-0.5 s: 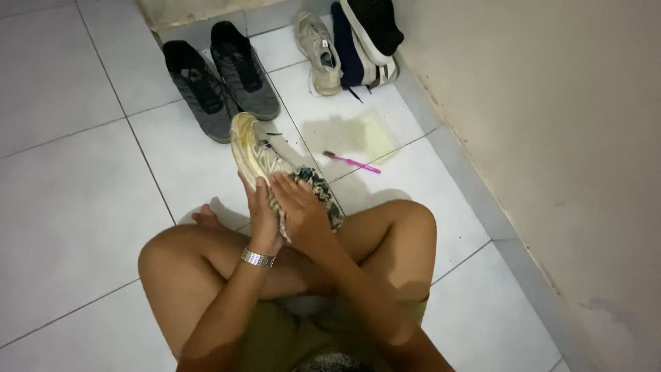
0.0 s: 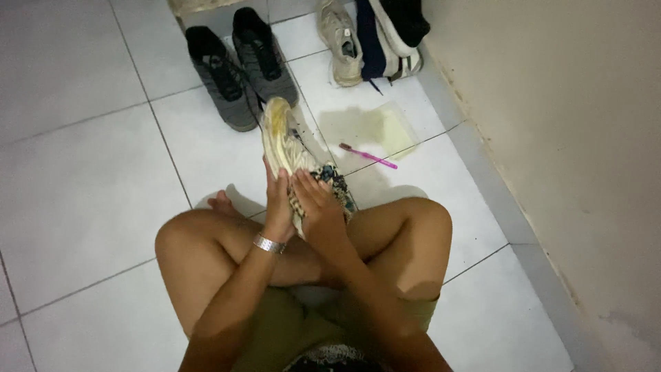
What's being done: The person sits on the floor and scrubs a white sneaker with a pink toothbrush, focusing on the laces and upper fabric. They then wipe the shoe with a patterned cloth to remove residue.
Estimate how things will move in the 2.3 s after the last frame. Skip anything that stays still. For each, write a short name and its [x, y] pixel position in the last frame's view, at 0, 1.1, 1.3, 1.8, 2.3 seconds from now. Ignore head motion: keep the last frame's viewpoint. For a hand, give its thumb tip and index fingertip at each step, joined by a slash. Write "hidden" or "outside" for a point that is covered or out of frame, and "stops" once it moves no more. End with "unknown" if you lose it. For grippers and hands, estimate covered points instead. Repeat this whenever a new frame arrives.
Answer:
white sneaker with yellowed toe: [288, 163] [317, 187] [314, 178] [278, 164] [273, 163]
leopard-patterned cloth: [329, 184] [312, 130] [313, 169] [327, 205] [342, 235]
left hand: [279, 166]/[261, 153] [306, 200]/[298, 154] [294, 196]/[288, 152] [243, 161]/[251, 153] [225, 161]/[263, 154]
right hand: [303, 201]/[294, 176] [314, 134]/[316, 98] [309, 168]/[313, 138] [304, 238]/[292, 216] [326, 223]/[340, 183]

